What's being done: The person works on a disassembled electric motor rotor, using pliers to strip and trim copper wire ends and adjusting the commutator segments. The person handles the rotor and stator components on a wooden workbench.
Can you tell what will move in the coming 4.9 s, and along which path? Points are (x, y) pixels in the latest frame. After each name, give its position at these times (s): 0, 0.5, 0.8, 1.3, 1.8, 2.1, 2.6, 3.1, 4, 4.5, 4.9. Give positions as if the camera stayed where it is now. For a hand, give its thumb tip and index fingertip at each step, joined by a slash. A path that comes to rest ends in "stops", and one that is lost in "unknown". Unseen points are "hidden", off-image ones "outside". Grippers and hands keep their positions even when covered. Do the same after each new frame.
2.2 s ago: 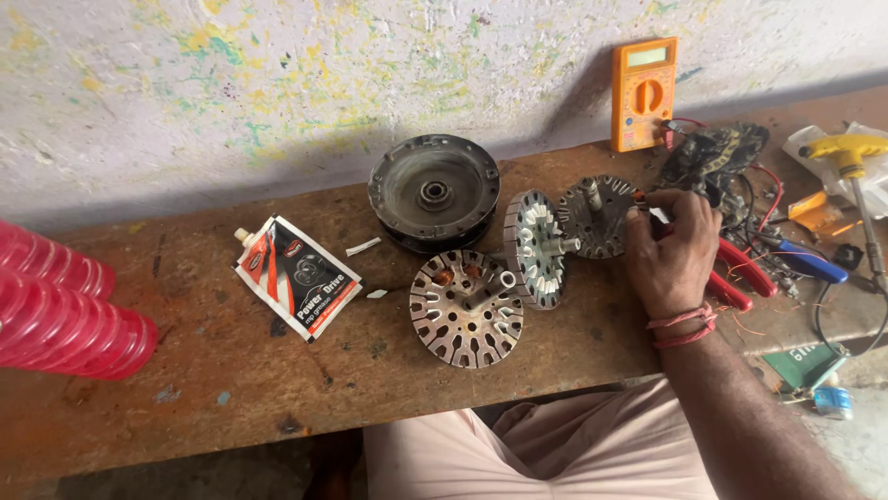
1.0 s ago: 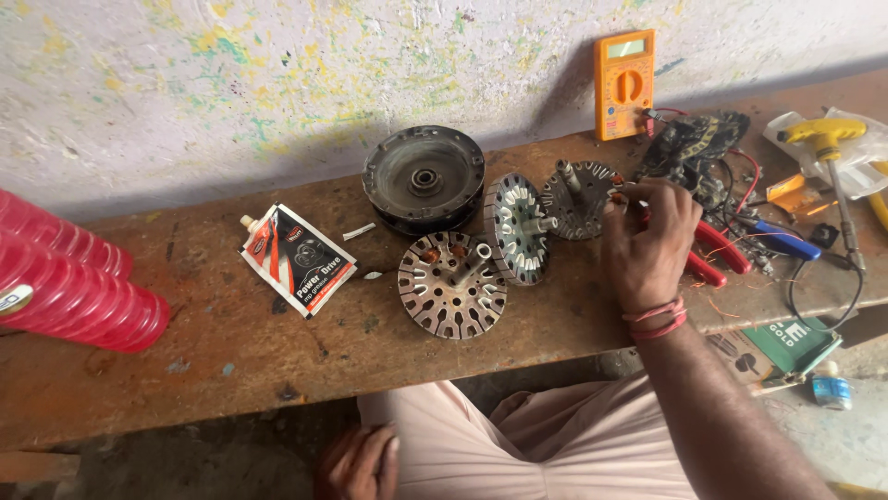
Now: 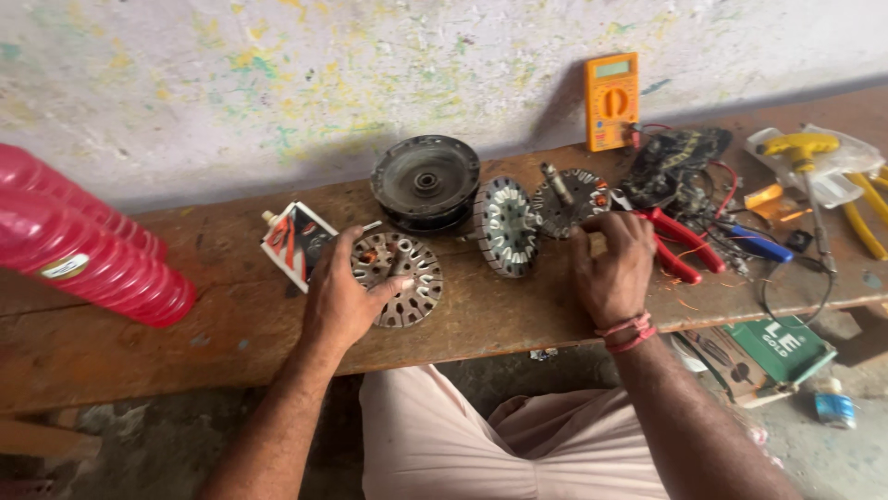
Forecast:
large shiny stator with copper coil remnants: (395, 279) (388, 285) (392, 282) (389, 277) (386, 281) (387, 280) (387, 280) (390, 278) (497, 250) (487, 257) (491, 267)
grey stator with white slot insulation: (506, 226) (506, 226) (504, 228) (540, 236) (566, 113) (522, 158) (524, 159) (538, 160) stops
left hand: (404, 280)/(352, 228) (387, 318)/(362, 291) (388, 309)/(341, 272) (384, 304)/(343, 271) (384, 308)/(353, 277) (382, 308)/(355, 276) (385, 303)/(355, 276) (369, 289)/(334, 263) (487, 242)/(485, 234) (465, 255)/(461, 217) (492, 279)/(486, 275)
right hand: (577, 230)/(585, 229) (520, 284)/(544, 235) (480, 276)/(510, 206) (540, 244)/(551, 209) (539, 120)/(564, 102) (504, 156)/(513, 140) (517, 153)/(527, 147) (509, 288)/(527, 289) (537, 268)/(542, 257) (530, 301)/(533, 276) (531, 310)/(530, 301)

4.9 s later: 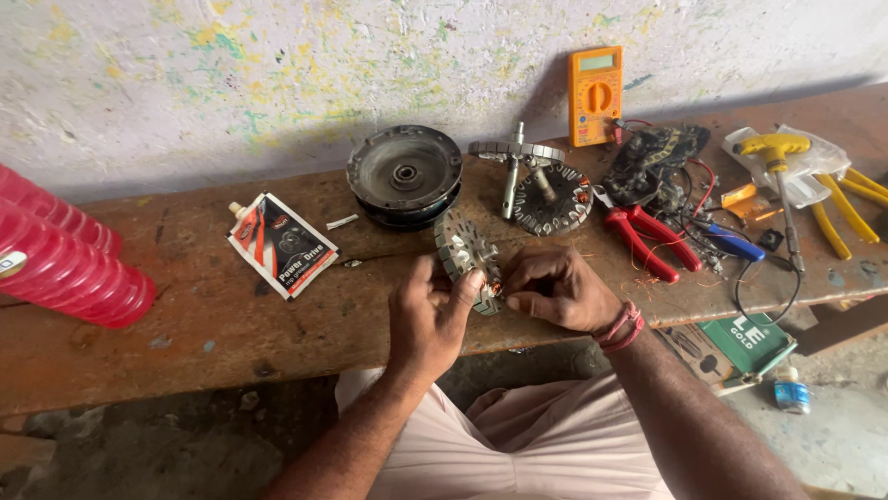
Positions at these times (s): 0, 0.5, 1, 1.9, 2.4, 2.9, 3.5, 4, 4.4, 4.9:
large shiny stator with copper coil remnants: (469, 261) (491, 259) (513, 250) (516, 242) stops
left hand: (470, 275)/(463, 270) (490, 238)/(486, 244) (517, 249)/(512, 241) (494, 258)/(512, 227) (500, 267)/(514, 228) (494, 264)/(512, 226) (496, 259)/(515, 230) (499, 267)/(517, 228) (504, 269)/(515, 228) (489, 253)/(510, 229)
right hand: (509, 306)/(508, 297) (524, 272)/(527, 257) (500, 308)/(541, 190) (520, 261)/(532, 237) (535, 246)/(538, 250) (519, 259)/(538, 250) (528, 261)/(543, 255) (544, 240)/(536, 264) (538, 262)/(539, 252) (544, 254)/(535, 272)

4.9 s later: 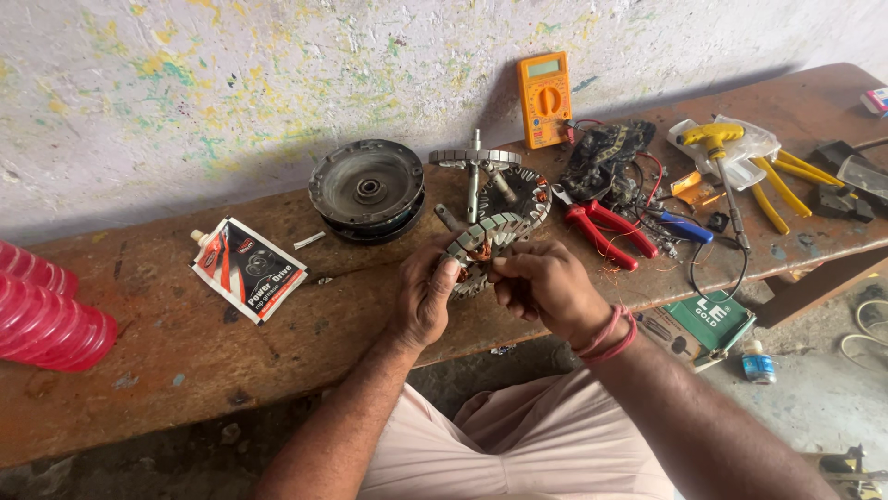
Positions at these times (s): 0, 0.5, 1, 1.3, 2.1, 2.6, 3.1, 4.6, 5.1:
large shiny stator with copper coil remnants: (483, 247) (463, 251) (445, 255) (411, 273) (288, 265) stops
grey stator with white slot insulation: (475, 158) (475, 158) (475, 158) (475, 158) (475, 158) (475, 158) (475, 158) (474, 176) (450, 186)
small dark stator with copper windings: (515, 197) (515, 197) (515, 197) (515, 197) (511, 203) (469, 258) (472, 256) (468, 266) (466, 263)
left hand: (451, 261)/(470, 237) (424, 247)/(447, 245) (411, 243)/(419, 239) (371, 249)/(381, 248) (249, 224)/(246, 230) (443, 279)/(403, 237) (475, 231)/(467, 233) (474, 245)/(466, 241) (474, 244)/(464, 240)
right hand: (506, 257)/(500, 276) (475, 272)/(474, 243) (505, 277)/(506, 259) (516, 275)/(519, 262) (532, 203)/(527, 213) (501, 253)/(495, 267) (506, 288)/(510, 282) (512, 147)/(508, 161) (631, 287)/(627, 285)

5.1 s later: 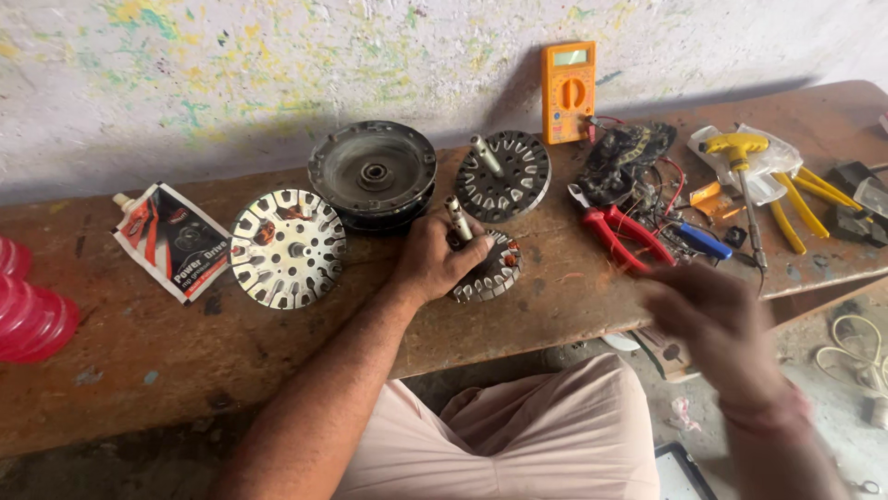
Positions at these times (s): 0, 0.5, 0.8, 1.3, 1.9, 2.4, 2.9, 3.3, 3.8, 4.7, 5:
right hand: (654, 300)/(646, 296) (782, 405)/(795, 406) (601, 362)/(614, 327) (508, 310)/(507, 293) (513, 311)/(515, 311) (559, 293)/(568, 295) (510, 294)/(514, 281) (520, 266)/(525, 275) (521, 288)/(522, 281) (529, 279)/(528, 280) (535, 267)/(539, 270)

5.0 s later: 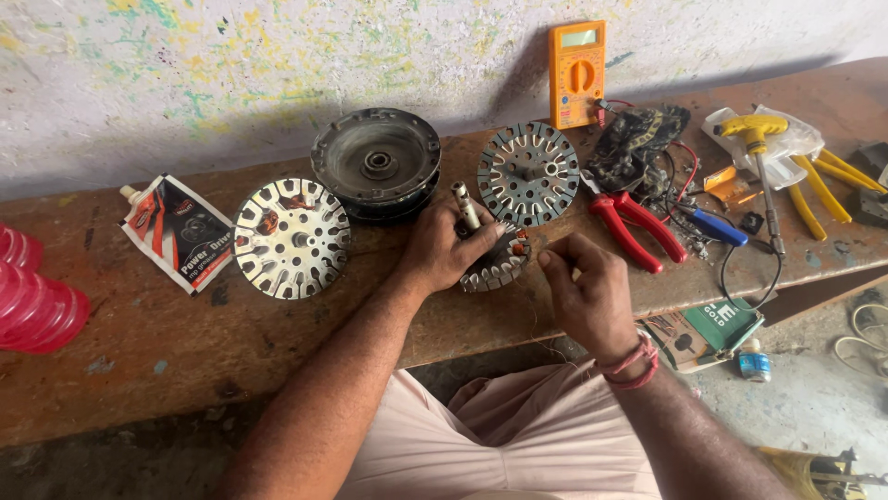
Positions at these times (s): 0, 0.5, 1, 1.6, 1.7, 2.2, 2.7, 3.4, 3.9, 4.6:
right hand: (545, 255)/(548, 259) (550, 243)/(554, 247) (534, 287)/(531, 286) (575, 370)/(575, 372) (595, 383)/(587, 381) (704, 348)/(711, 335) (521, 295)/(521, 281) (537, 297)/(527, 294) (537, 279)/(527, 279) (531, 246)/(520, 249)

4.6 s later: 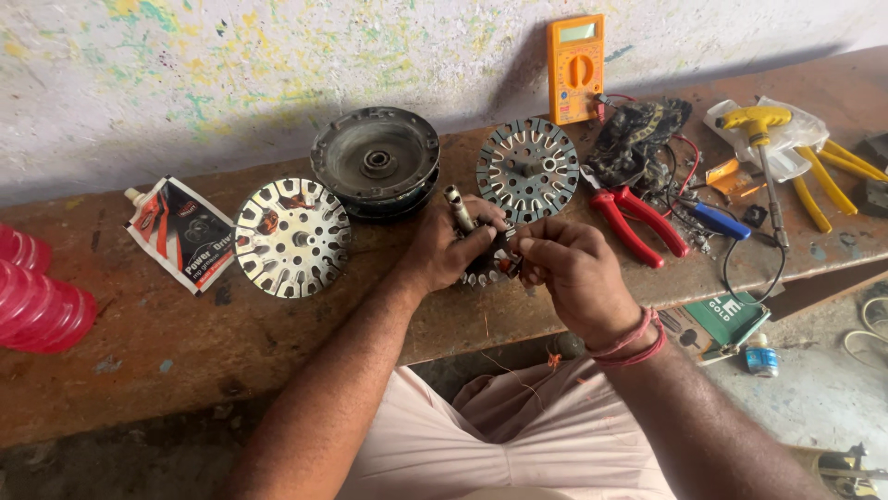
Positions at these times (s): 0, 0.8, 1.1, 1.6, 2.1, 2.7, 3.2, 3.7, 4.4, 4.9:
left hand: (494, 232)/(498, 225) (498, 232)/(499, 223) (498, 227)/(497, 220) (498, 231)/(497, 222) (501, 230)/(498, 223) (499, 226)/(499, 221) (487, 221)/(497, 239) (478, 253)/(483, 229) (493, 271)/(489, 244) (498, 266)/(498, 241)
right hand: (525, 242)/(514, 245) (569, 222)/(569, 218) (495, 314)/(510, 298) (532, 248)/(542, 257) (558, 266)/(560, 274) (495, 338)/(497, 334) (512, 282)/(519, 231) (517, 267)/(518, 229) stops

